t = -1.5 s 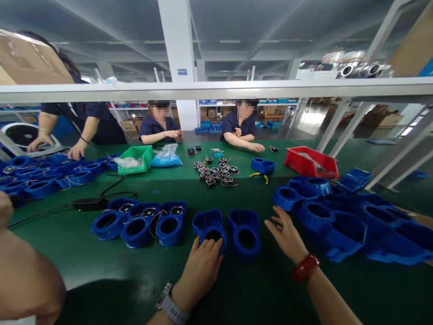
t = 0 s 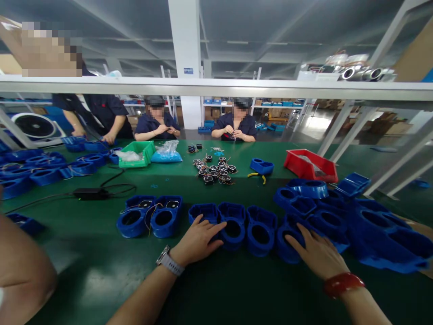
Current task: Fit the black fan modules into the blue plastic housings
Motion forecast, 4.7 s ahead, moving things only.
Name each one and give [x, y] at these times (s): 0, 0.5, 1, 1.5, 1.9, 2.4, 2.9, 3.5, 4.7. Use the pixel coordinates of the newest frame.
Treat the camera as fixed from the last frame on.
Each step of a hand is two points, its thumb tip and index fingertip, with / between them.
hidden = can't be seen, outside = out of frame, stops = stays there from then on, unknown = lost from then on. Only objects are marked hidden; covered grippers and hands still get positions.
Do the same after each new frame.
blue plastic housing: [204, 221] [195, 225] [195, 225] [176, 227] [191, 229] [194, 236] [194, 236] [194, 236] [186, 231]
blue plastic housing: [291, 239] [274, 227] [277, 235] stops
blue plastic housing: [166, 217] [161, 213] [141, 221] stops
black fan module with wires: hidden hidden hidden hidden [208, 180] [217, 188] [231, 194] [256, 183] [191, 216]
left hand: [220, 241]/[227, 224] [165, 226]/[163, 206] [162, 229]/[164, 214] [188, 247]/[193, 221] [206, 245]/[210, 225] [190, 216]/[193, 202] [217, 201]/[220, 190] [223, 191]/[222, 181] [184, 236]/[188, 228]
right hand: [288, 235]/[299, 224] [262, 228]/[268, 212] [225, 193]/[226, 186] [202, 190]/[204, 184] [206, 183]/[214, 179] [216, 194]/[218, 188] [230, 198]/[230, 193] [257, 186]/[252, 178] [197, 220]/[189, 217]

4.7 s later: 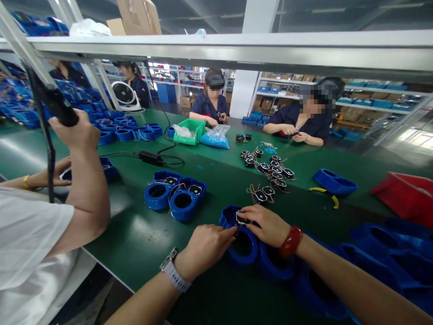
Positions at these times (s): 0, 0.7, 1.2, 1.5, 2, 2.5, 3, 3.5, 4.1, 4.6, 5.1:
blue plastic housing: [239, 236] [222, 224] [234, 239] [234, 239] [234, 239] [234, 239] [234, 239] [234, 239] [214, 225] stops
blue plastic housing: [276, 257] [276, 257] [276, 257] [276, 257] [276, 257] [276, 257] [276, 257] [280, 255] [238, 220] [243, 224] [243, 224]
blue plastic housing: [321, 287] [321, 287] [321, 287] [321, 287] [321, 287] [321, 287] [321, 287] [321, 287] [321, 287] [321, 287] [330, 291]
black fan module with wires: [244, 218] [227, 211] [229, 213] [230, 215] [232, 217] [232, 217] [232, 217] [232, 217] [214, 209] [218, 208] [218, 208]
black fan module with wires: [260, 196] [261, 193] [257, 197] [276, 198] [296, 228] [307, 236] [290, 238] [288, 242] [265, 223] [250, 210] [250, 210]
black fan module with wires: hidden hidden hidden hidden [276, 198] [276, 198] [276, 198] [276, 198] [288, 201] [361, 261] [358, 273]
left hand: [232, 239]/[236, 230] [229, 250]/[234, 219] [253, 201]/[249, 192] [265, 200]/[264, 201] [289, 216]/[284, 227] [288, 233]/[265, 231] [264, 270]/[260, 275] [311, 320]/[301, 268] [259, 241]/[261, 217] [334, 260]/[319, 265] [336, 291]/[330, 286]
right hand: [247, 224]/[237, 216] [259, 197]/[256, 191] [255, 203]/[252, 194] [274, 205]/[271, 194] [294, 235]/[287, 220] [301, 240]/[291, 225] [288, 241]/[276, 230] [290, 218]/[278, 215] [287, 205]/[279, 196] [345, 261]/[333, 245] [348, 275]/[330, 260]

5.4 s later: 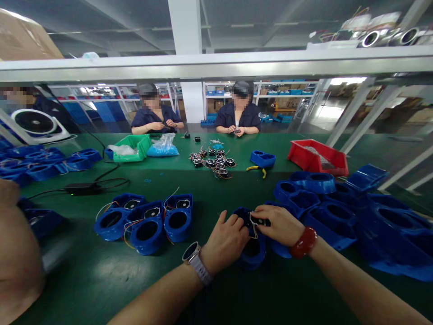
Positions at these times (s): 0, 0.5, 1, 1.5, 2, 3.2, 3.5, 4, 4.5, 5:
blue plastic housing: [250, 240] [255, 241] [245, 233] [193, 223] [175, 217] [174, 221] stops
blue plastic housing: [283, 242] [283, 242] [283, 227] [235, 234] [231, 238] [231, 238] [231, 239] [228, 241] [210, 230] [165, 215]
blue plastic housing: [296, 197] [296, 197] [296, 197] [296, 197] [296, 197] [296, 197] [296, 197] [296, 197] [291, 196] [207, 234]
black fan module with wires: [259, 220] [259, 224] [247, 221] [198, 211] [182, 206] stops
black fan module with wires: hidden hidden hidden [221, 180] [226, 182] [236, 219] [233, 218] [230, 222] [214, 219] [170, 204]
left hand: [249, 236]/[246, 236] [252, 241]/[248, 240] [257, 272]/[254, 225] [194, 251]/[201, 214] [179, 227]/[182, 202] [220, 222]/[225, 222] [219, 226]/[225, 223] [218, 227]/[222, 228] [225, 258]/[223, 220] [170, 231]/[174, 205]
right hand: [259, 224]/[250, 220] [261, 226]/[254, 222] [273, 222]/[266, 209] [230, 225]/[229, 206] [234, 186]/[227, 178] [237, 223]/[232, 215] [236, 223]/[231, 216] [233, 227]/[228, 226] [277, 194]/[284, 184] [215, 251]/[205, 246]

